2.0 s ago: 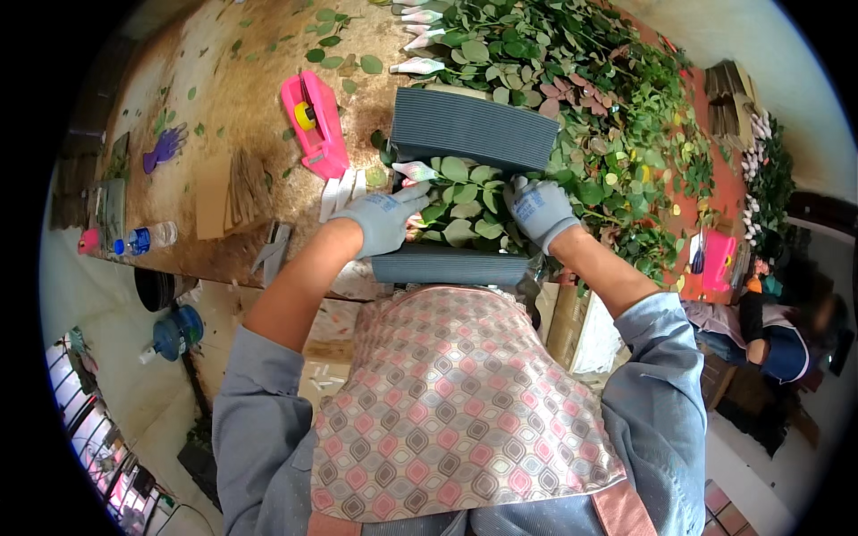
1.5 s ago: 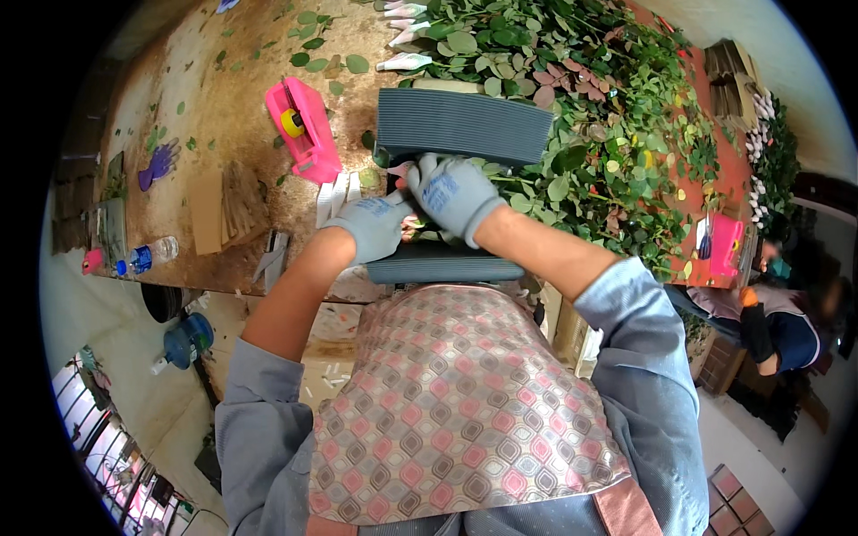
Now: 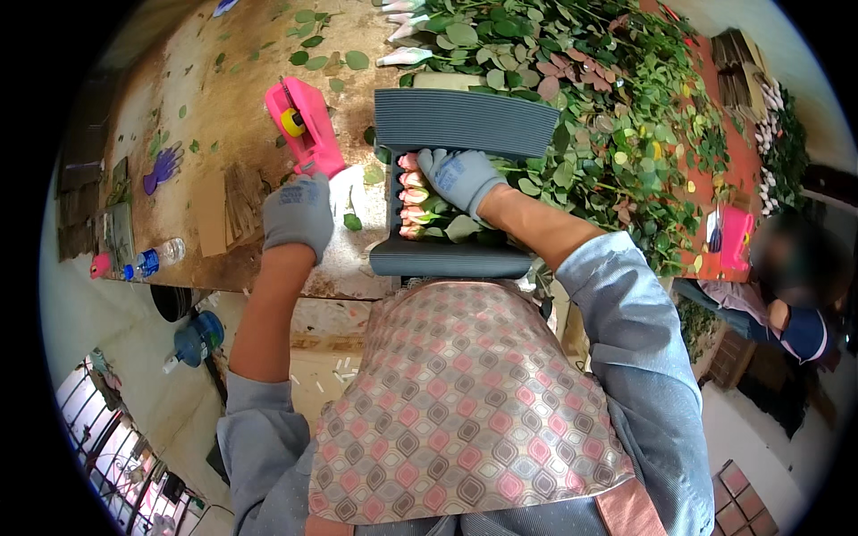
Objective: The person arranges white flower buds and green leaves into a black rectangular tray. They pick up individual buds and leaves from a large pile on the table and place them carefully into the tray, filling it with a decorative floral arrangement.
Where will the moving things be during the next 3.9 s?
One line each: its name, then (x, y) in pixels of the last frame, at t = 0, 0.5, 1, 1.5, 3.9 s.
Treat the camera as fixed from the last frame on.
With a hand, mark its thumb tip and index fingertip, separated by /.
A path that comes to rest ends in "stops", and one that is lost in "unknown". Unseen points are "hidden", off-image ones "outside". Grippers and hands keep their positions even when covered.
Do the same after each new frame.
left hand: (320, 198)/(313, 191) (417, 221)/(431, 196) (421, 217)/(425, 193) (421, 212)/(428, 183) outside
right hand: (434, 168)/(431, 157) (430, 172)/(432, 162) (437, 178)/(432, 160) (495, 193)/(501, 178) (509, 368)/(518, 368)

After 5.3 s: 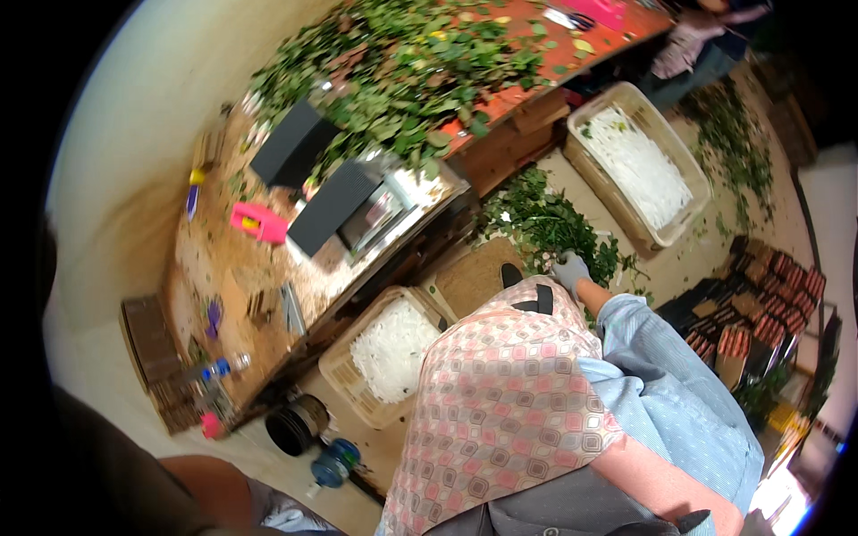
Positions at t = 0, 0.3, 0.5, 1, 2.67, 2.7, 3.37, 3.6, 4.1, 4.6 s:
black corrugated wrapping sheet: hidden hidden hidden hidden hidden hidden (425, 317) (356, 333) (130, 311) (230, 126)
right hand: (552, 264)/(560, 257) (546, 301)/(559, 298) (509, 279)/(519, 274) (498, 270)/(507, 263) (440, 218)/(442, 213) (440, 220)/(441, 215) (427, 316)/(429, 308) (327, 338)/(324, 325) (258, 287)/(256, 274) (280, 113)/(273, 112)

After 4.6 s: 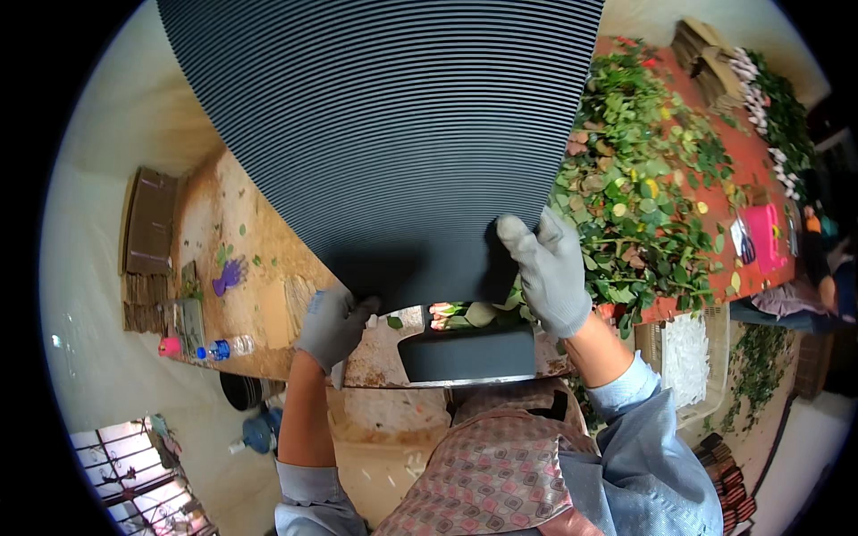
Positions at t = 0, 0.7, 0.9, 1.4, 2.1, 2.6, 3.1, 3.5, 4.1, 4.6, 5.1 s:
bunch of white mesh bud sleeves: (382, 295) (382, 295) (382, 295) (382, 295) (382, 295) (382, 295) (395, 281) (400, 282) hidden hidden hidden
black corrugated wrapping sheet: (402, 141) (421, 170) (440, 173) (498, 218) (483, 216) (465, 234) (459, 237) (464, 238) (493, 217) (505, 212) (469, 232)
left hand: (374, 302)/(357, 311) (428, 312)/(414, 317) (440, 313)/(425, 321) (458, 304)/(441, 304) (451, 309)/(433, 308) (402, 298)/(395, 307) (417, 283)/(387, 279) (409, 286)/(400, 277) (367, 404)/(347, 389) (466, 324)/(463, 319) (485, 258)/(469, 236)
right hand: (513, 236)/(499, 217) (505, 252)/(491, 242) (514, 254)/(500, 238) (530, 236)/(536, 231) (465, 263)/(484, 255) (445, 268)/(452, 263) (444, 273)/(447, 264) (446, 272)/(447, 262) (466, 276)/(460, 251) (472, 276)/(463, 248) (470, 275)/(466, 257)

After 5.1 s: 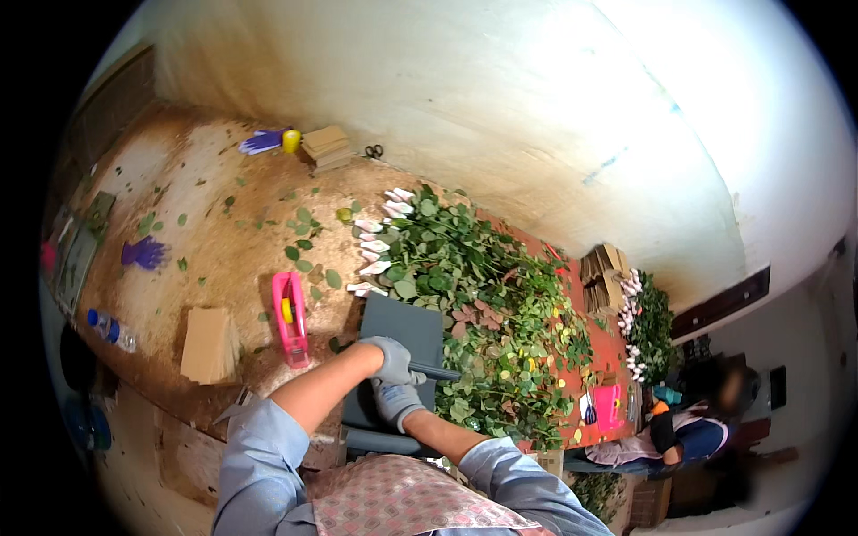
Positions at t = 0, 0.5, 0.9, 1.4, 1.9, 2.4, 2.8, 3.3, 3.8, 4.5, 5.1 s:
black corrugated wrapping sheet: (399, 359) (394, 379) (388, 376) (391, 373) (392, 374) (394, 378) (403, 371) stops
small brown cardboard piece: (204, 344) (204, 344) (204, 344) (207, 339) (194, 316) (360, 393) (370, 402) stops
left hand: (419, 385)/(400, 362) (418, 361)/(393, 355) (330, 363)/(323, 347) (225, 358)/(187, 328) (230, 348)/(178, 300) (350, 393)/(354, 381) (351, 404)/(351, 398) (355, 406)/(355, 399) (382, 450)/(372, 420) (367, 447)/(361, 418) (366, 450)/(362, 424)
right hand: (376, 391)/(375, 375) (364, 392)/(361, 376) (372, 385)/(373, 383) (380, 394)/(379, 370) (378, 390)/(376, 379) (374, 398)/(370, 382) (390, 411)/(378, 399) (384, 390)/(391, 395) (379, 389)/(383, 392) (397, 339)/(396, 325) (434, 330)/(434, 330)

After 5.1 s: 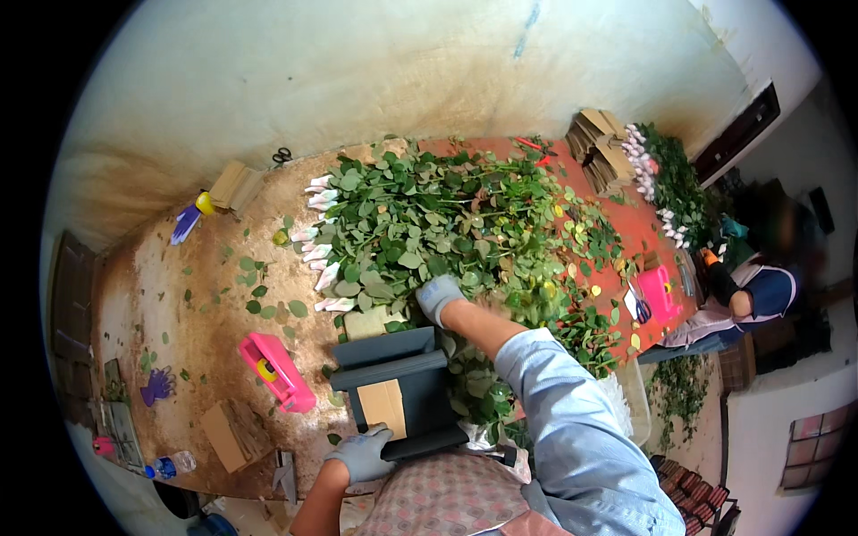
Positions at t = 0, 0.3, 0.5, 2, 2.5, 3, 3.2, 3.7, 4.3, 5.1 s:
pink rose with leafy stem: hidden hidden (397, 225) (588, 68) (622, 84) (487, 184) (418, 209) (443, 378) (419, 395) (431, 400)
white mesh bud sleeve: hidden hidden hidden (699, 65) (737, 37) (483, 76) (284, 250) (354, 414) (339, 410) (362, 410)
right hand: (427, 299)/(428, 296) (426, 279)/(421, 273) (400, 233)/(395, 225) (563, 87)/(563, 89) (613, 86)/(610, 93) (495, 212)/(487, 203) (446, 233)/(429, 221) (474, 391)/(469, 384) (442, 404)/(444, 403) (394, 412)/(390, 403)

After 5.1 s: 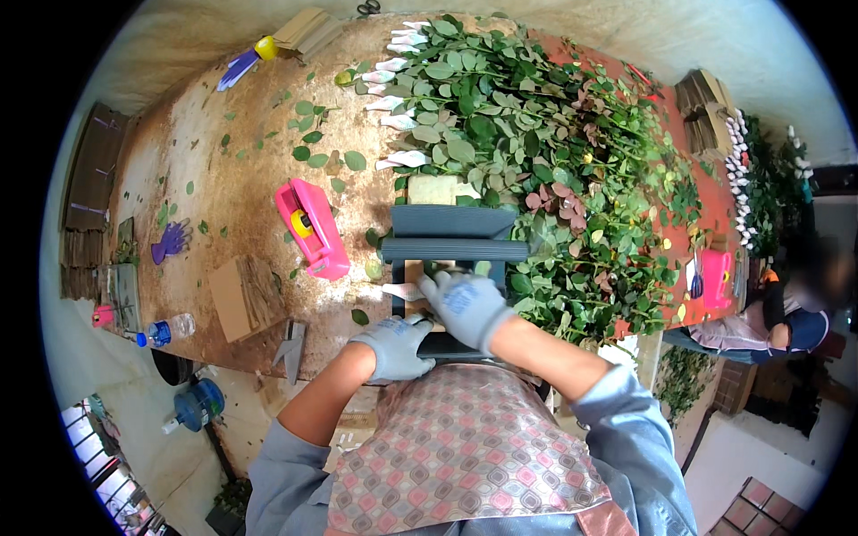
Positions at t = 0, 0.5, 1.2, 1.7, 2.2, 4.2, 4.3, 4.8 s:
pink rose with leafy stem: (483, 297) (489, 331) (487, 328) (490, 337) (493, 319) (493, 319) (493, 319) hidden
white mesh bud sleeve: (404, 291) (411, 333) hidden hidden hidden hidden hidden hidden
leafy rose with white-sleeved bud: hidden hidden hidden (475, 117) (472, 106) (553, 262) (511, 300) (500, 297)
left hand: (434, 362)/(431, 326) (385, 338)/(390, 323) (304, 394)/(296, 379) (424, 362)/(431, 338) (420, 370)/(426, 341) (420, 350)/(426, 334) (421, 351)/(427, 335) (420, 359)/(426, 339)
right hand: (440, 302)/(437, 289) (440, 327)/(430, 320) (435, 328)/(422, 322) (427, 327)/(418, 320) (469, 115)/(461, 104) (638, 290)/(633, 270) (562, 313)/(562, 302) (464, 304)/(462, 293)

